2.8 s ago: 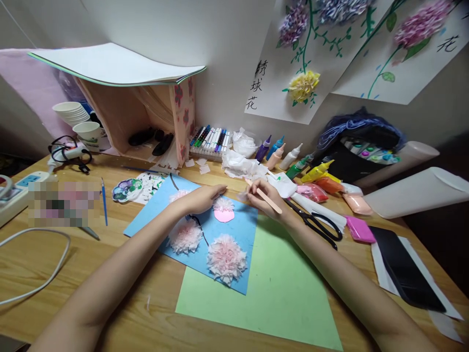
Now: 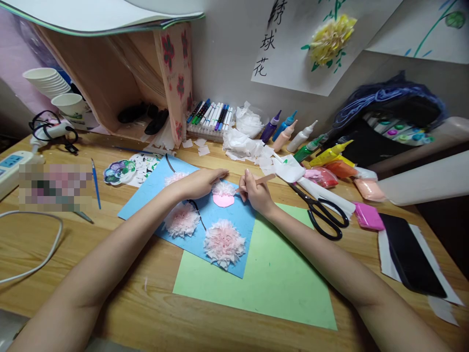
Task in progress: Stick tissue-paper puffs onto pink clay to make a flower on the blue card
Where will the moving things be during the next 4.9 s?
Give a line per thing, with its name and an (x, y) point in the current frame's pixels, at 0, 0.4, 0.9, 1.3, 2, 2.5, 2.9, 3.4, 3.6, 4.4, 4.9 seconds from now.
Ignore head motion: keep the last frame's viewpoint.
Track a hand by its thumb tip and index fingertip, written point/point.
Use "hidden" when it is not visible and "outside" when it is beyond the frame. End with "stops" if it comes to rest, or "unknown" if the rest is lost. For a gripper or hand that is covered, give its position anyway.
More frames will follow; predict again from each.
wooden craft stick: (256, 183) (257, 184) (270, 194) (272, 213) (268, 199) (268, 194) (268, 195) (248, 206) (248, 204) (250, 213) (250, 212)
blue card with paper flowers: (195, 216) (195, 216) (202, 218) (202, 224) stops
small white tissue square: (200, 143) (200, 143) (200, 143) (200, 143) (200, 144) (200, 145) (214, 174) (218, 203) (220, 202) (224, 201) (224, 201)
left hand: (218, 180)/(229, 173) (216, 180)/(229, 173) (204, 175)/(210, 170) (199, 176)/(198, 179) (199, 147)/(198, 149) (201, 148)/(199, 150) (212, 171)/(209, 174) (212, 201)/(210, 203) (216, 204)/(213, 206) (217, 193)/(218, 195) (217, 196)/(217, 199)
right hand: (246, 170)/(247, 194) (247, 171)/(248, 195) (258, 185)/(249, 190) (258, 203)/(250, 202) (256, 190)/(258, 190) (255, 188)/(257, 186) (256, 186)/(258, 185) (231, 206)/(231, 207) (232, 202)/(232, 204) (239, 208)/(232, 212) (236, 207)/(232, 212)

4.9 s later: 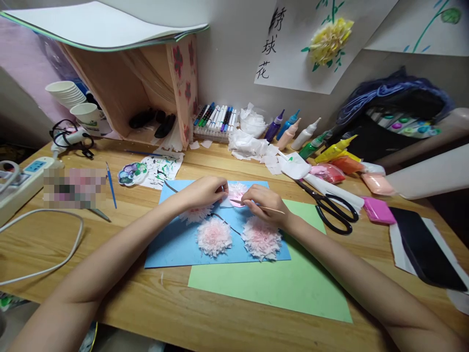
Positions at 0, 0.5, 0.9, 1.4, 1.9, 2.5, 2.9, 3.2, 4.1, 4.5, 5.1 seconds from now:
wooden craft stick: (260, 206) (252, 200) (244, 184) (242, 184) (243, 187) (243, 186) (244, 177) (245, 184) (243, 180) (267, 166) (257, 172)
small white tissue square: (233, 198) (232, 197) (229, 190) (228, 191) (227, 192) (227, 193) (227, 191) (226, 191) (227, 191) hidden hidden
left hand: (226, 193)/(226, 196) (225, 190)/(227, 192) (226, 187)/(223, 193) (227, 187)/(222, 194) (222, 188)/(222, 191) (222, 190)/(221, 193) (219, 190)/(219, 193) (219, 190)/(220, 193) (219, 190)/(219, 194) (196, 160)/(196, 162) (195, 148)/(196, 152)
right hand: (246, 201)/(242, 207) (239, 199)/(239, 202) (229, 182)/(240, 195) (230, 185)/(231, 191) (231, 189)/(233, 196) (231, 187)/(234, 196) (233, 176)/(235, 191) (234, 181)/(236, 196) (232, 177)/(236, 194) (264, 155)/(253, 169) (263, 157)/(254, 172)

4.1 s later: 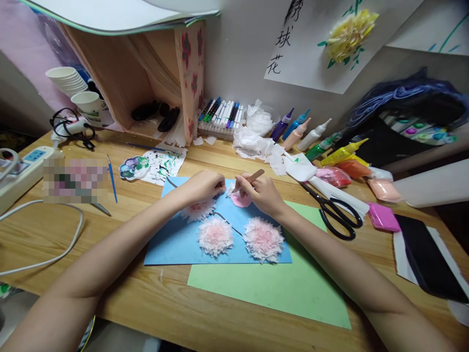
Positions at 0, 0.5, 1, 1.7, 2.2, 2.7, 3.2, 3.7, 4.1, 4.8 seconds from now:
wooden craft stick: (248, 180) (273, 166) (262, 172) (267, 166) (271, 166) (276, 189) (266, 196) (267, 193) (268, 193) (269, 201)
small white tissue square: (198, 142) (198, 142) (198, 137) (215, 151) (233, 167) (241, 198) (239, 194) (240, 196) (243, 199) (241, 195)
left hand: (222, 188)/(222, 192) (200, 157)/(200, 158) (199, 144)/(200, 148) (201, 145)/(199, 147) (235, 164)/(229, 166) (235, 200)/(235, 201) (231, 193)/(234, 195) (235, 194)/(236, 195) (241, 205)/(241, 206) (237, 192)/(237, 194)
right hand: (237, 177)/(240, 194) (271, 155)/(259, 169) (270, 157)/(259, 172) (265, 161)/(251, 166) (263, 161)/(254, 163) (274, 176)/(256, 192) (260, 186)/(250, 205) (262, 180)/(251, 201) (262, 180)/(252, 200) (262, 191)/(257, 209)

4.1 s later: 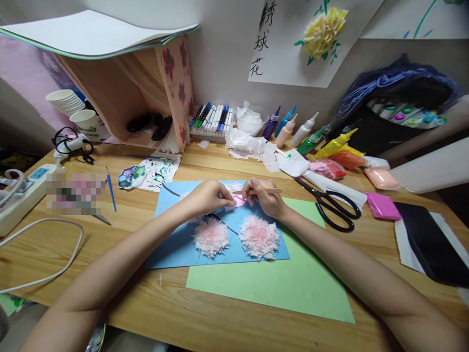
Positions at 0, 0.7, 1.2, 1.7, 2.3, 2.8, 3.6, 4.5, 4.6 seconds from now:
wooden craft stick: (258, 192) (260, 199) (255, 198) (251, 182) (262, 161) (242, 154) (271, 148) (249, 160) (248, 162)
small white tissue square: hidden hidden hidden hidden hidden (232, 149) (248, 154) (224, 164) (224, 165)
left hand: (234, 206)/(235, 207) (230, 193)/(231, 194) (211, 183)/(217, 179) (212, 184)/(218, 180) (209, 184)/(218, 183) (208, 185)/(217, 183) (208, 185)/(217, 183) (215, 163)/(215, 171) (215, 164)/(215, 170)
right hand: (251, 180)/(244, 200) (251, 189)/(249, 208) (247, 190)/(244, 207) (240, 169)/(242, 192) (251, 160)/(254, 160) (240, 153)/(237, 157) (256, 147)/(261, 148) (232, 161)/(238, 161) (233, 160)/(239, 159)

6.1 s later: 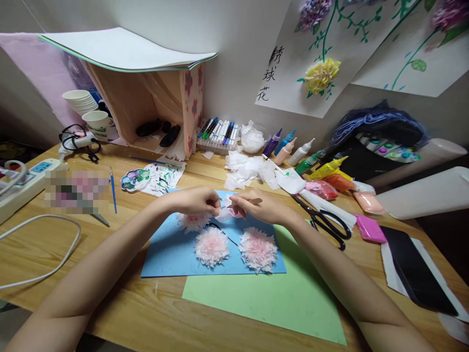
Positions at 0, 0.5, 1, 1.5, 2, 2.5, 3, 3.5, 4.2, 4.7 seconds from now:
wooden craft stick: (246, 201) (248, 198) (247, 205) (246, 200) (247, 195) (246, 193) (261, 176) (252, 183) (264, 209) (260, 213)
small white tissue square: hidden hidden hidden hidden hidden hidden (236, 182) (234, 180) (239, 209) (235, 206)
left hand: (216, 213)/(216, 218) (224, 206)/(222, 210) (225, 203)/(221, 208) (220, 200)/(218, 204) (219, 203)/(220, 204) (219, 203)/(220, 204) (219, 202)/(220, 205) (217, 202)/(219, 204) (234, 212)/(231, 216) (230, 206)/(224, 209)
right hand: (230, 198)/(236, 218) (232, 194)/(239, 211) (230, 200)/(240, 219) (230, 192)/(240, 212) (232, 185)/(239, 209) (234, 182)/(239, 204) (244, 170)/(245, 184) (243, 179)/(242, 179) (245, 209)/(251, 208) (250, 204)/(254, 225)

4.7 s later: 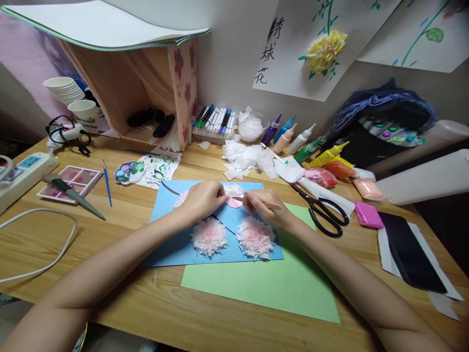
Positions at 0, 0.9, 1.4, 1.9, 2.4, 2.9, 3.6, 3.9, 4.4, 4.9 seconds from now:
wooden craft stick: (256, 202) (246, 189) (236, 176) (247, 174) (254, 172) (249, 177) (282, 164) (275, 201) (263, 200) (250, 181)
small white tissue square: (229, 175) (229, 175) (229, 175) (229, 174) (233, 174) (229, 180) (237, 191) (239, 195) (234, 194) (232, 191)
left hand: (227, 197)/(221, 200) (212, 189)/(209, 190) (213, 189)/(210, 190) (212, 189)/(209, 190) (219, 181)/(215, 181) (224, 176)/(223, 180) (237, 192)/(235, 198) (238, 192)/(232, 197) (227, 178)/(223, 185) (215, 184)/(217, 182)
right hand: (246, 193)/(251, 214) (234, 177)/(241, 201) (219, 172)/(231, 194) (234, 175)/(235, 174) (237, 173)/(240, 172) (232, 189)/(238, 178) (267, 152)/(257, 165) (274, 189)/(262, 206) (258, 191)/(251, 206) (239, 167)/(246, 190)

